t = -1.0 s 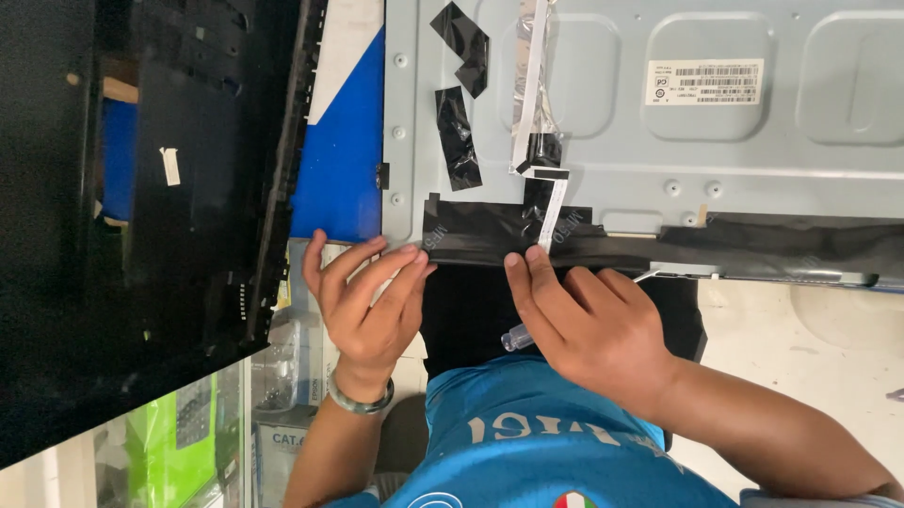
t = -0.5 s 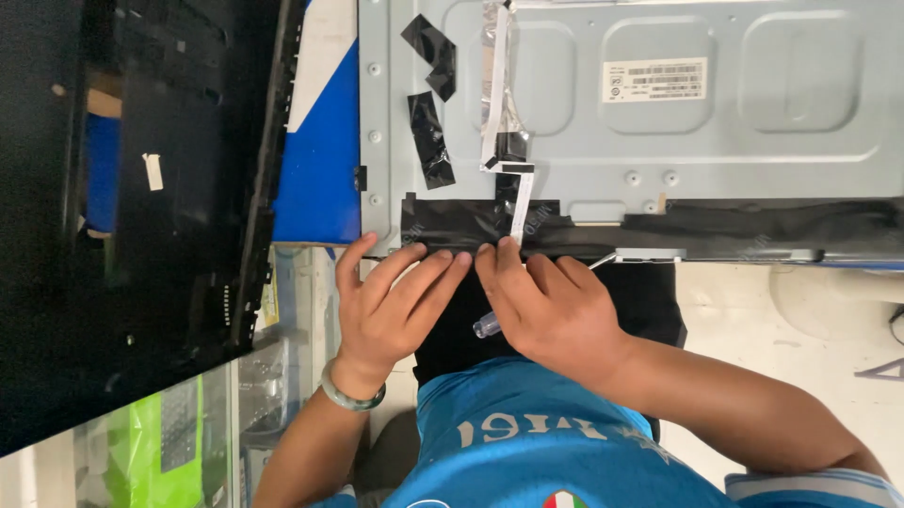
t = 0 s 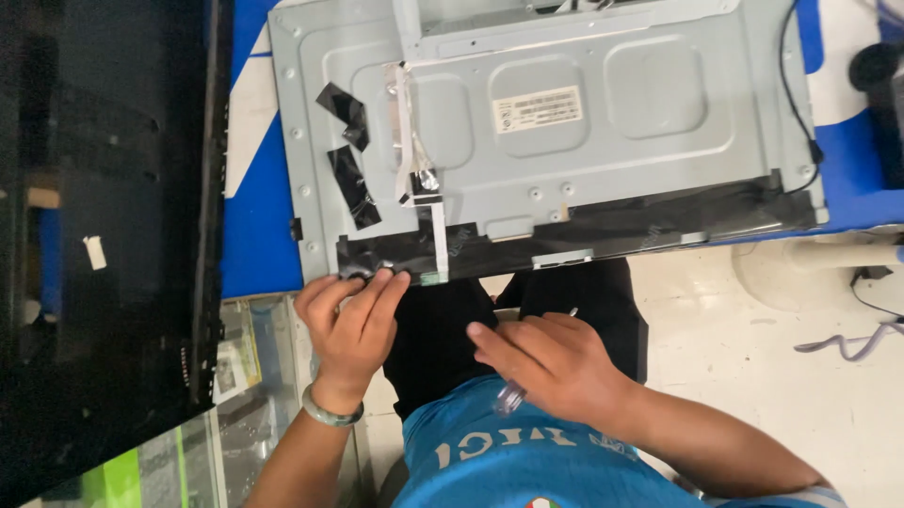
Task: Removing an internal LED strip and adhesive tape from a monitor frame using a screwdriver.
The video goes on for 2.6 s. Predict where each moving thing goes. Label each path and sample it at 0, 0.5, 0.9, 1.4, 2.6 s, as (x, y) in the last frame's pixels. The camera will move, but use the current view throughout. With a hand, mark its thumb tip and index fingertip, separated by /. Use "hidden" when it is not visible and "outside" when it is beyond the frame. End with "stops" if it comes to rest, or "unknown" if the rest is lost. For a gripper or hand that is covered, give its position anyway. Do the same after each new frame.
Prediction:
screwdriver with clear handle: (513, 395) (724, 223) (465, 273) (459, 279) (854, 62)
left hand: (396, 274)/(407, 279) (411, 293)/(412, 286) (402, 291)/(410, 282) (444, 264)/(431, 195) (477, 195)/(444, 163)
right hand: (493, 344)/(477, 324) (734, 245)/(725, 193) (499, 242)/(449, 216) (482, 238)/(446, 222) (879, 99)/(864, 79)

